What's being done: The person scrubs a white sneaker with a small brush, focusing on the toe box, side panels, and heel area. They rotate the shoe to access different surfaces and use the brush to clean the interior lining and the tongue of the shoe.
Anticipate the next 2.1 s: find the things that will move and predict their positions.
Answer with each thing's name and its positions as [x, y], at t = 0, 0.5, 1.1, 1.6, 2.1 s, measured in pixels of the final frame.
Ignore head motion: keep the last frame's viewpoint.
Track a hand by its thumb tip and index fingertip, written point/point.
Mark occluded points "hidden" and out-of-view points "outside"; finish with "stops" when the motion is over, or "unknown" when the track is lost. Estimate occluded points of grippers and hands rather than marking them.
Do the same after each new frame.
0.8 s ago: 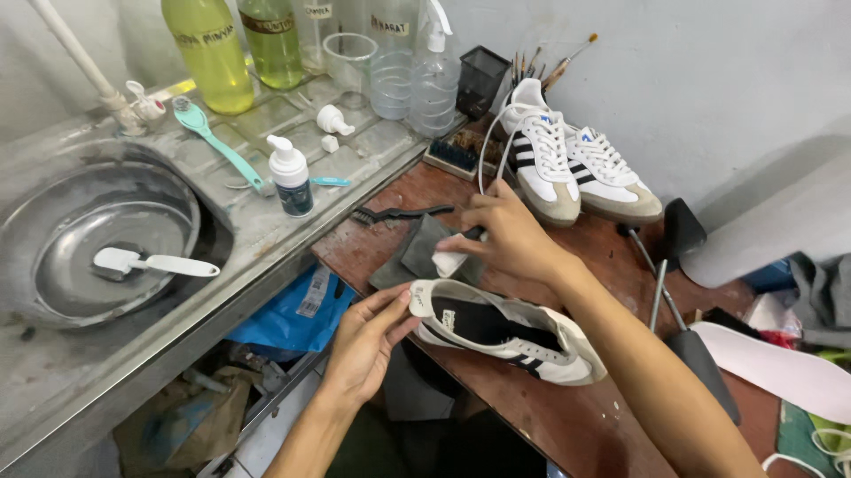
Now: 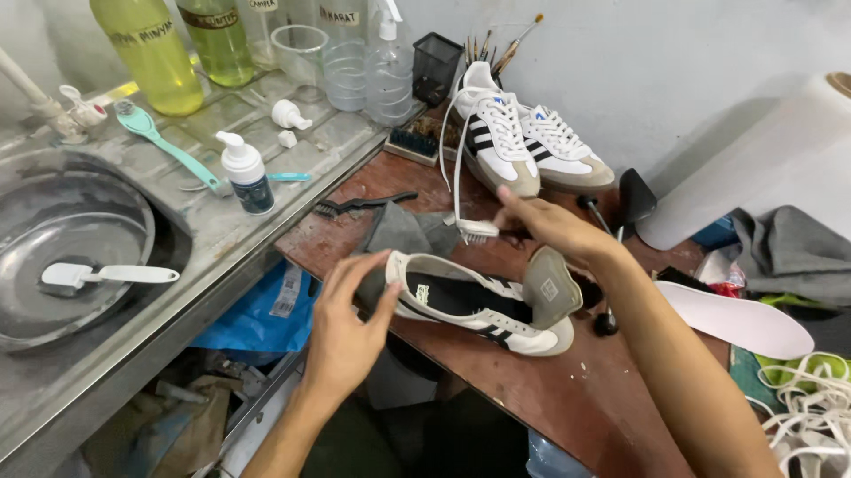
white unlaced sneaker with black stripes: [481, 305] [483, 311] [516, 324] [505, 321] [547, 310]
small brush with white head and black handle: [499, 230] [525, 258] [531, 244] [531, 244] hidden
left hand: [399, 292]/[391, 258] [470, 337]/[474, 338] [502, 361]/[519, 317] [487, 308]/[457, 251] [538, 329]/[507, 241]
right hand: [492, 199]/[491, 242] [536, 273]/[528, 245] [540, 348]/[524, 269] [493, 340]/[493, 292] [590, 344]/[603, 292]

